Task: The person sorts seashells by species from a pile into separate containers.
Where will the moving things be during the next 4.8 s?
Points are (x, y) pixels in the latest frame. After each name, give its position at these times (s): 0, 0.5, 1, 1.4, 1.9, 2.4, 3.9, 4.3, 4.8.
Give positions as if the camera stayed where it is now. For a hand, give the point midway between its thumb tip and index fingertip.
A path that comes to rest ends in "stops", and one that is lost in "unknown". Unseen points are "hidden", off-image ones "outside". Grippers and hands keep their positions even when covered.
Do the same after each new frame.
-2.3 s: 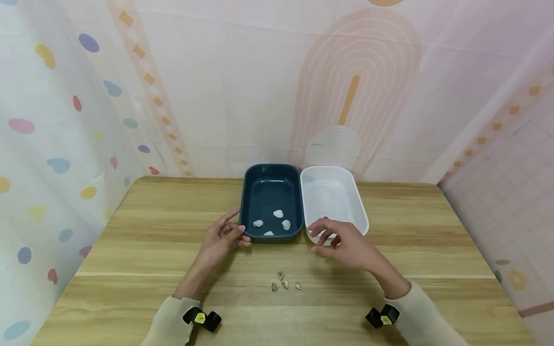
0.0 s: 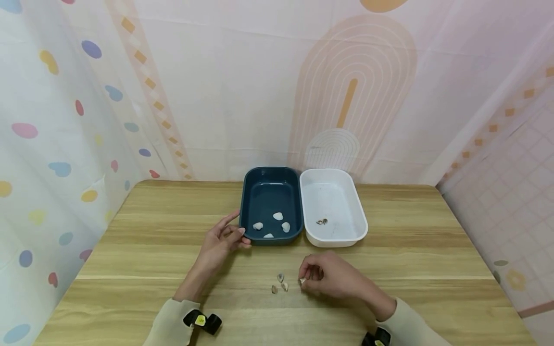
small pale spiral seashell: (302, 281) (312, 262) (315, 242) (322, 227) (331, 216) (339, 211) hidden hidden hidden
right hand: (290, 281) (299, 260) (304, 241) (308, 228) (318, 217) (326, 212) (312, 222) (305, 229) (288, 251)

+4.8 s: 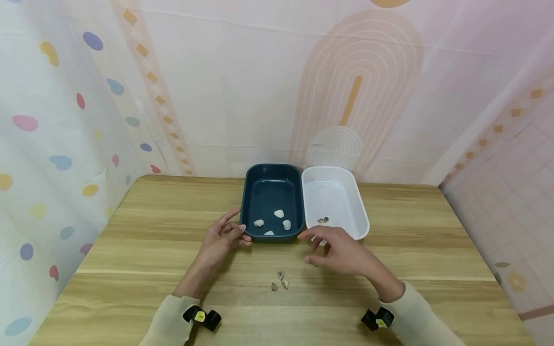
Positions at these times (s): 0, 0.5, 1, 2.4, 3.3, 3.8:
small cream spiral seashell: (285, 284) (285, 284) (285, 284) (288, 282) (313, 239) (325, 224)
right hand: (289, 249) (278, 269) (275, 283) (276, 280) (300, 239) (311, 225)

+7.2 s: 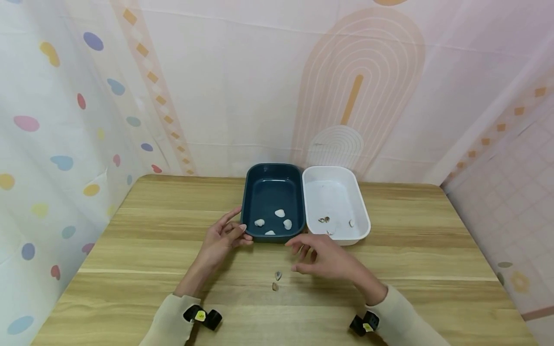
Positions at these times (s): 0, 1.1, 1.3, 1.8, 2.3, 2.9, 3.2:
small gray spiral seashell: (278, 276) (279, 275) (280, 275) (284, 271) (295, 258) (309, 241) (316, 231)
right hand: (276, 257) (266, 275) (266, 275) (271, 269) (283, 256) (296, 242) (303, 233)

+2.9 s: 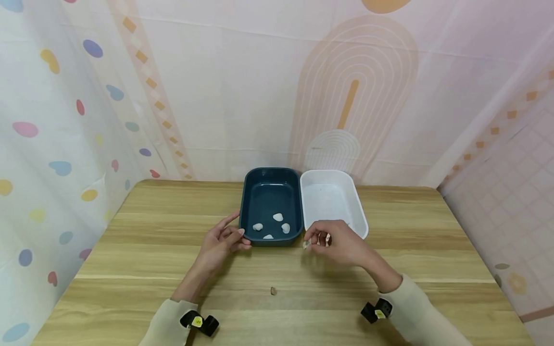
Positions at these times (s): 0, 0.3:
small gray spiral seashell: (306, 244) (313, 234)
right hand: (294, 245) (301, 236)

